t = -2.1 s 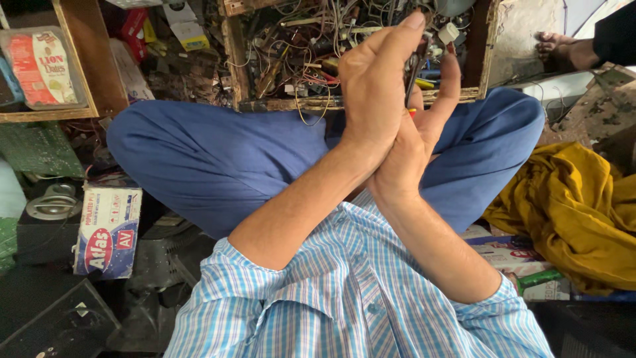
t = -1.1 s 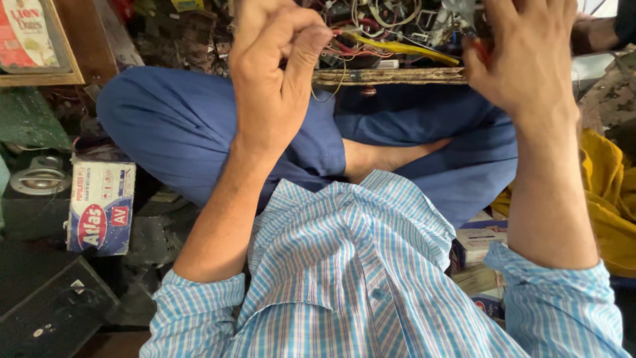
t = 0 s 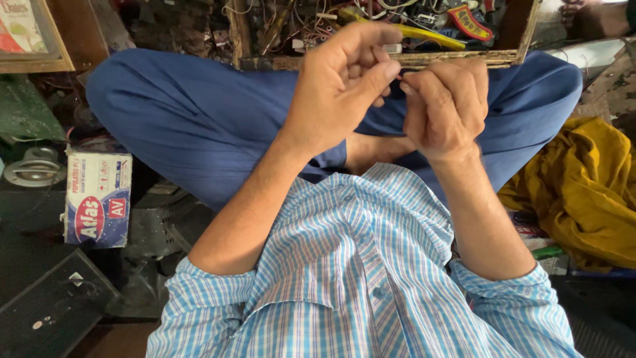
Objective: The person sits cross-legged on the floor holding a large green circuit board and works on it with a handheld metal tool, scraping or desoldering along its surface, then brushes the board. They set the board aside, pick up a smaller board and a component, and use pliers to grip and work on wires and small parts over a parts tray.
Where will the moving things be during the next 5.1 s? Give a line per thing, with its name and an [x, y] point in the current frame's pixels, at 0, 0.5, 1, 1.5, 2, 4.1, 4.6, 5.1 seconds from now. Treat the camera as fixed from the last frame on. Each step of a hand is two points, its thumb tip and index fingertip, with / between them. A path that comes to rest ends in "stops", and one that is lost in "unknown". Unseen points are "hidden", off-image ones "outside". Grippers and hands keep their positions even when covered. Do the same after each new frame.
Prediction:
short thin reddish wire: [396, 74] [392, 72] [394, 72] [430, 97] [467, 64] hidden hidden hidden
left hand: [394, 65]/[400, 38] [390, 61]/[399, 34] [395, 56]/[402, 29] [428, 87]/[434, 60] [462, 122]/[477, 100] [297, 2]/[275, 23] unknown
right hand: [407, 75]/[412, 73] [415, 85]/[417, 80] [391, 92]/[402, 81] [441, 98]/[446, 96] [499, 111]/[480, 128] unknown

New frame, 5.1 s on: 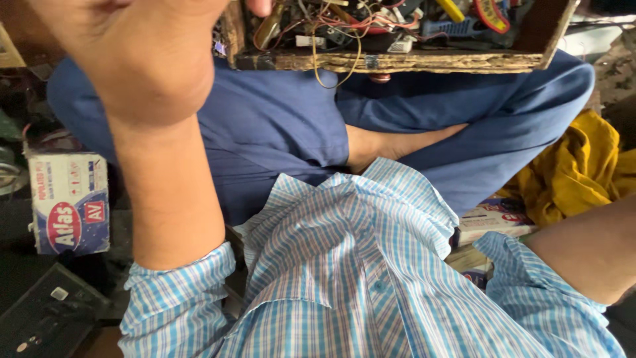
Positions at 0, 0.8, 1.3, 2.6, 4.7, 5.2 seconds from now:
long yellow-handled tool: [449, 9] [449, 9] hidden [376, 21] hidden hidden
left hand: outside outside/[203, 2] outside/[212, 15] outside/[259, 25] outside/[294, 19] outside/[283, 7]
right hand: [558, 35]/[573, 9] [465, 48]/[475, 31] [538, 11]/[536, 10] [434, 32]/[431, 27] outside outside

